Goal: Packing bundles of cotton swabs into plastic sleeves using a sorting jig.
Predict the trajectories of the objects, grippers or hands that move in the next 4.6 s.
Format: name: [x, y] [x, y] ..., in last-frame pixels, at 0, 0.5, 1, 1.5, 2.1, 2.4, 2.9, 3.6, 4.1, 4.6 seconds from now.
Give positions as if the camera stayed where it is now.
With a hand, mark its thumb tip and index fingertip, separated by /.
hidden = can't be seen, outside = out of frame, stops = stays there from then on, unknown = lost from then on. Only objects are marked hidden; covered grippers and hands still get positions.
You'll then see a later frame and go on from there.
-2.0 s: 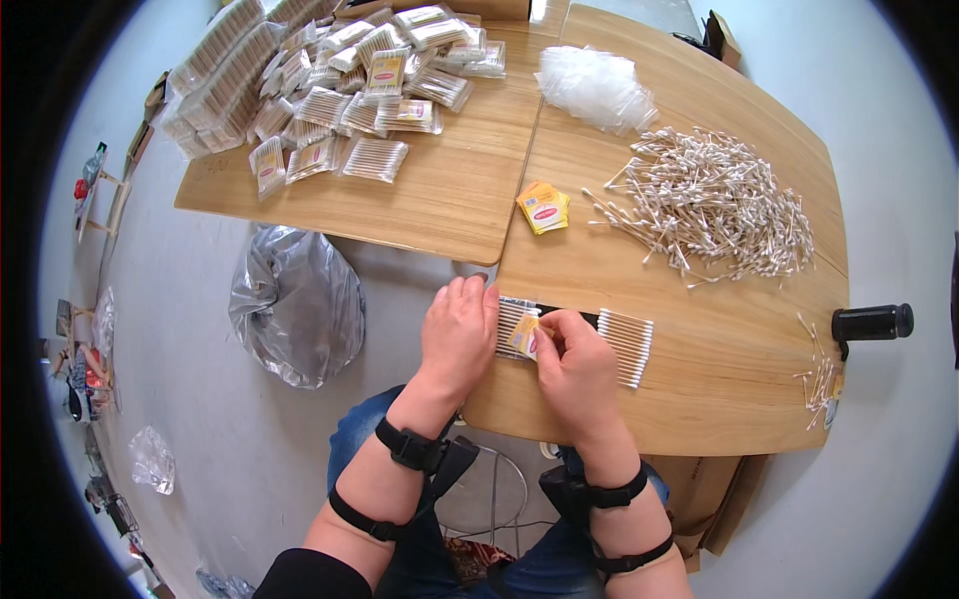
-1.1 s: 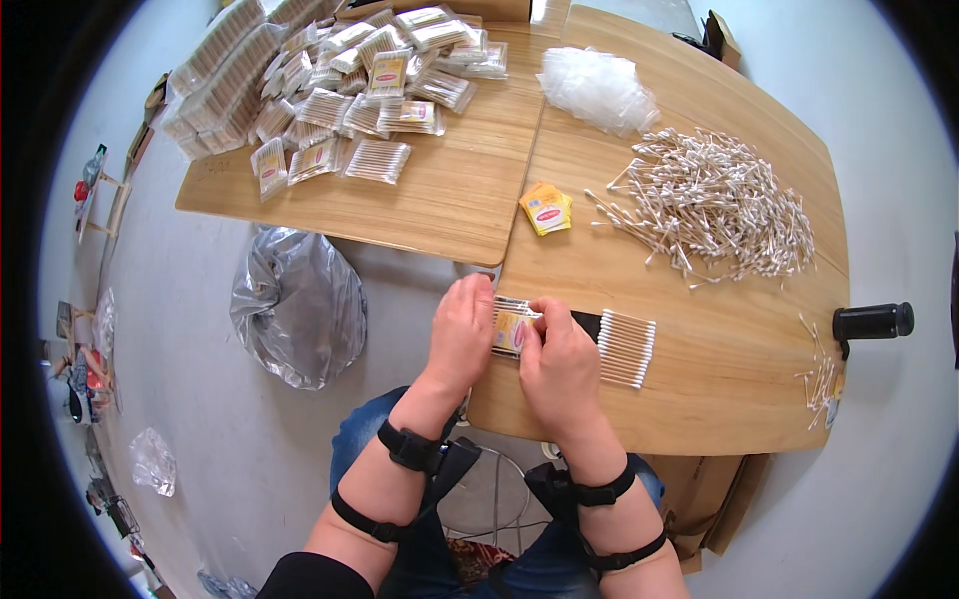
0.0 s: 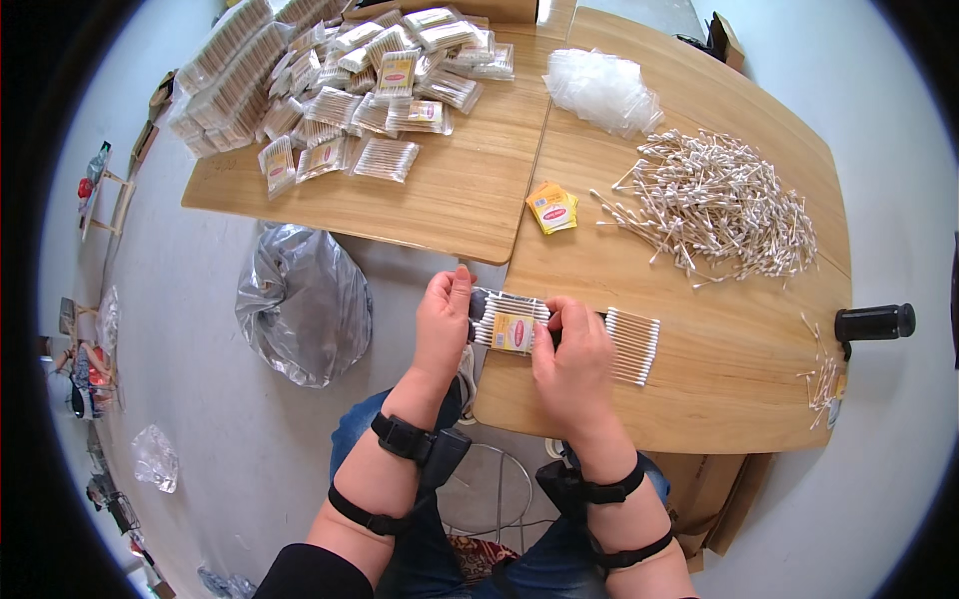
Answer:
left hand: [463, 268]/[470, 282] [483, 274]/[479, 282] [489, 279]/[481, 281] [486, 276]/[481, 280] [486, 282]/[469, 271] [533, 309]/[524, 263] [600, 339]/[605, 287] [620, 353]/[627, 304] unknown
right hand: [538, 332]/[553, 310] [508, 370]/[560, 302] unknown

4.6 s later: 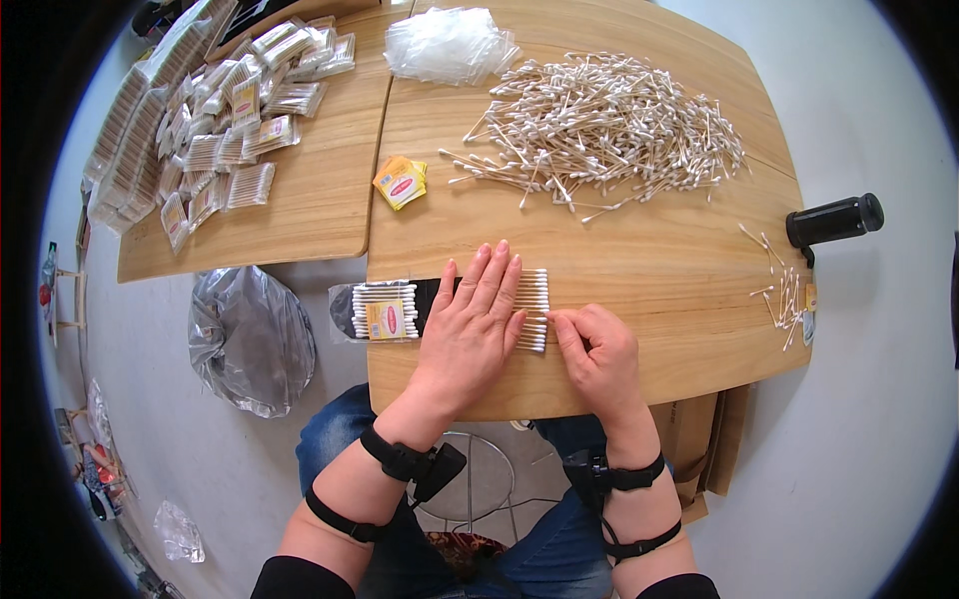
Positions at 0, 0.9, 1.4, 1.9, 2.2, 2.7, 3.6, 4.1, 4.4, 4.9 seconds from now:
row of cotton swabs: [527, 310] [527, 310] [528, 310] [530, 312] [528, 322] [518, 317] [435, 306] [424, 309] [430, 309] [412, 309]
small bunch of cotton swabs: hidden hidden [532, 278] [536, 277] [552, 247] [567, 240] stops
right hand: [557, 321]/[556, 322] [557, 311]/[554, 308] [558, 303]/[554, 299] [546, 294]/[545, 287] [577, 275]/[572, 271] [521, 341]/[534, 283] [465, 334]/[455, 277] [448, 338]/[454, 271] [440, 349]/[466, 271] [399, 354]/[432, 273]

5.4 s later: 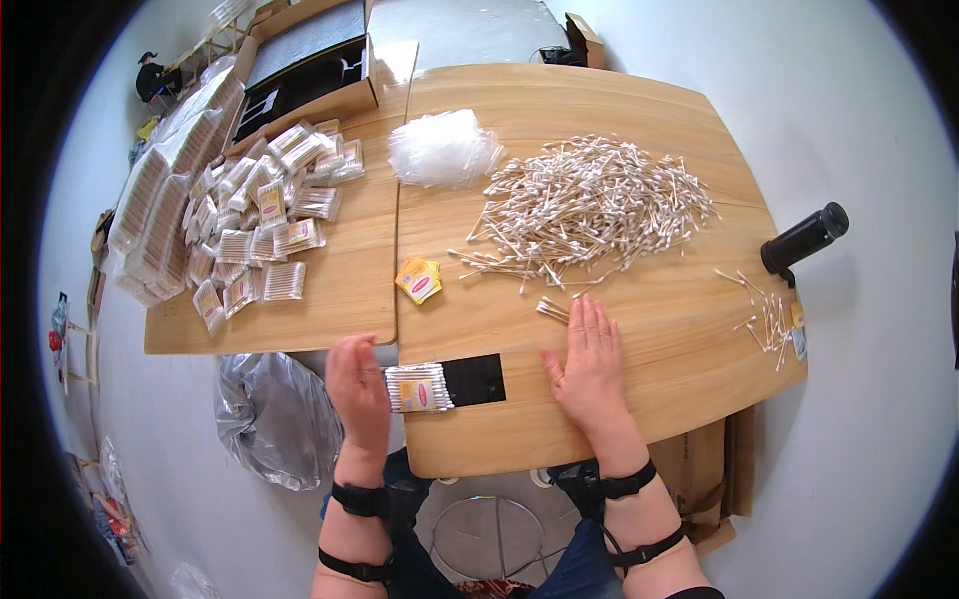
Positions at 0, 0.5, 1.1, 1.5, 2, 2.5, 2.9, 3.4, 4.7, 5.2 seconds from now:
small bunch of cotton swabs: [556, 311] [551, 327] [546, 346] [550, 351] [546, 356] [547, 353] [549, 354] stops
left hand: [371, 347]/[374, 344] [535, 364]/[527, 317] [540, 386]/[533, 334] [542, 375]/[537, 335] [526, 367]/[532, 348] [524, 356]/[534, 327] [540, 368]/[540, 332] [542, 367]/[541, 345] [528, 345]/[533, 332] [549, 358]/[544, 326]
right hand: [544, 350]/[578, 303] [537, 372]/[541, 321] [580, 326]/[582, 290] [574, 327]/[570, 311] [567, 326]/[570, 322] [579, 334]/[577, 330] [598, 332]/[600, 328] [592, 337]/[593, 322] [577, 335]/[583, 335] [567, 339]/[564, 330]

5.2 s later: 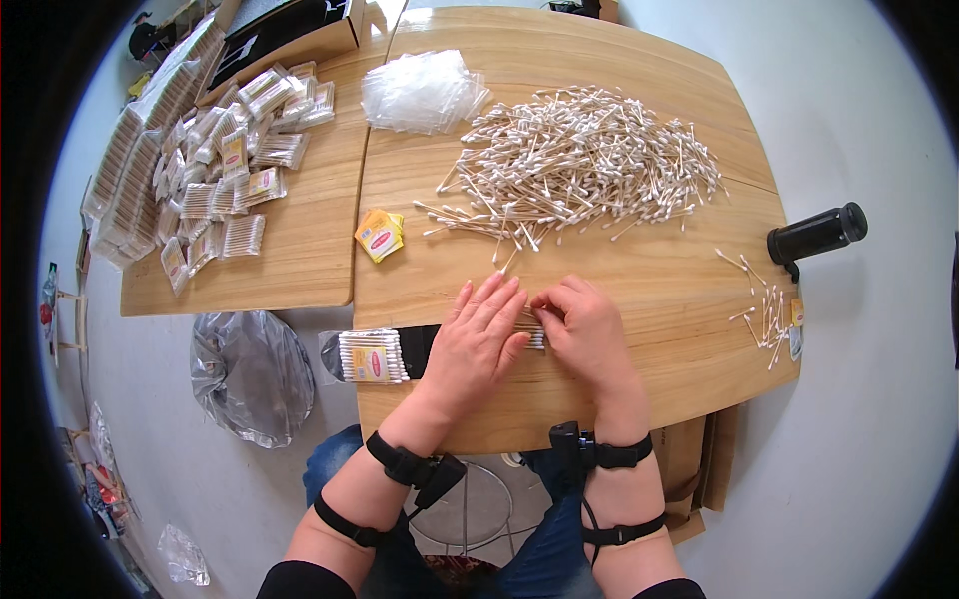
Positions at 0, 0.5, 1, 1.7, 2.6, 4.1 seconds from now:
left hand: [523, 331]/[521, 293] [519, 339]/[517, 307] [514, 292]/[507, 259] [517, 314]/[519, 298] [509, 303]/[501, 273] [538, 357]/[526, 296]
right hand: [547, 309]/[544, 299] [541, 288]/[548, 284] [544, 287]/[534, 265] [577, 281]/[575, 275] [561, 297]/[549, 295] [610, 295]/[581, 278]

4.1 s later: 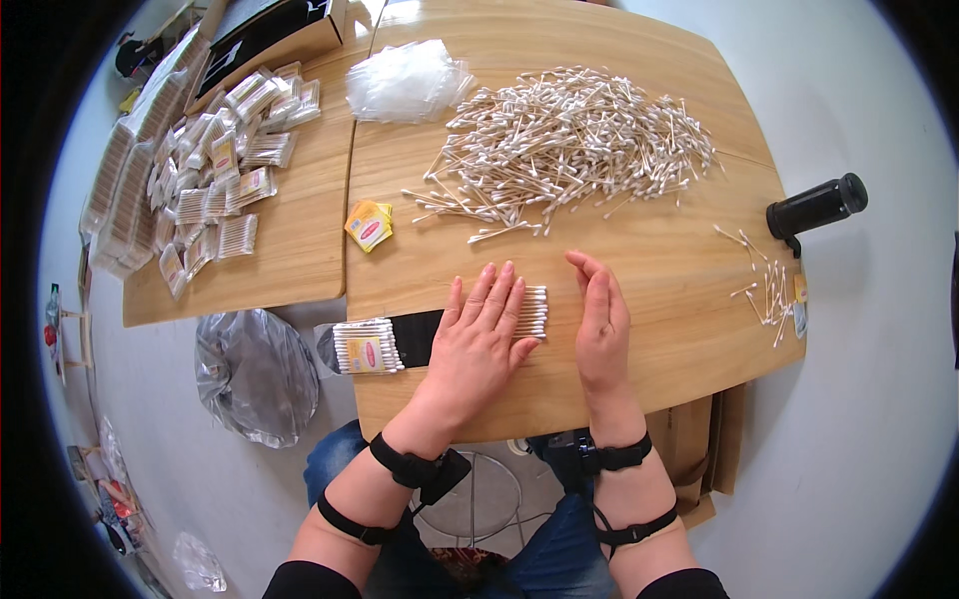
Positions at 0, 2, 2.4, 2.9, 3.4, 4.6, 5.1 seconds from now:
small bunch of cotton swabs: [526, 311] [527, 314] [527, 313] [530, 313] [531, 312] hidden [410, 340]
right hand: [602, 274]/[572, 258] [563, 303]/[554, 318] [566, 297]/[558, 314] [567, 291]/[558, 304] [534, 332]/[543, 277] unknown

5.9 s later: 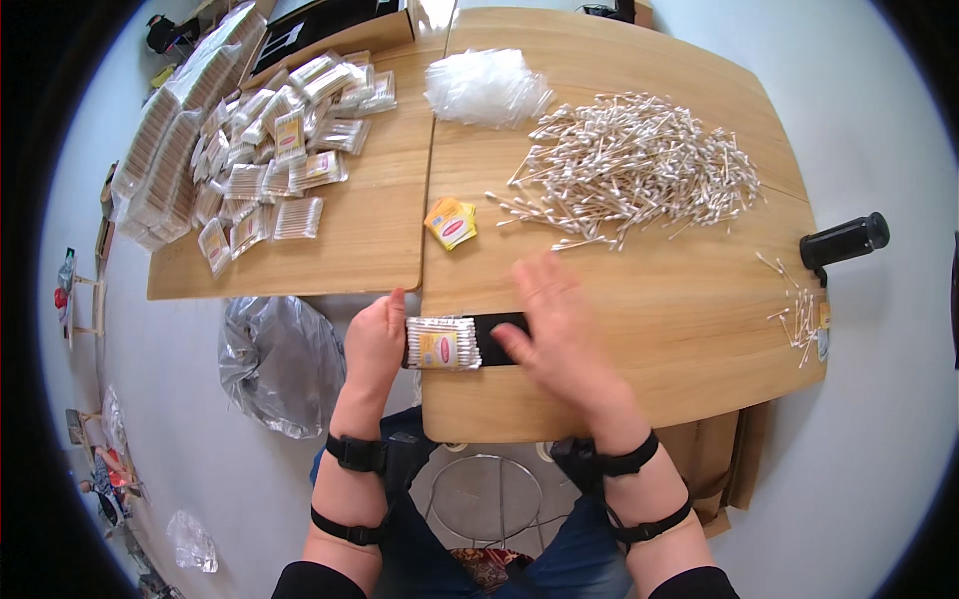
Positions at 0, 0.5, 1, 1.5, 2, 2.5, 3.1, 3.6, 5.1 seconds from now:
few loose cotton swabs: hidden [566, 296] [588, 334] [602, 360] [597, 341] stops
left hand: [401, 288]/[397, 316] [522, 290]/[526, 270] [578, 327]/[579, 310] [590, 377]/[586, 343] [578, 363]/[584, 333] [577, 338]/[579, 316] [562, 304]/[570, 268] [555, 291]/[565, 254] [554, 308]/[573, 281]
right hand: [496, 339]/[518, 272] [575, 320]/[583, 279] [594, 288]/[616, 269] [614, 296]/[616, 294] [617, 321]/[610, 320] [611, 278]/[616, 253] [615, 298]/[623, 282] [617, 308]/[621, 293] [609, 278]/[602, 255]

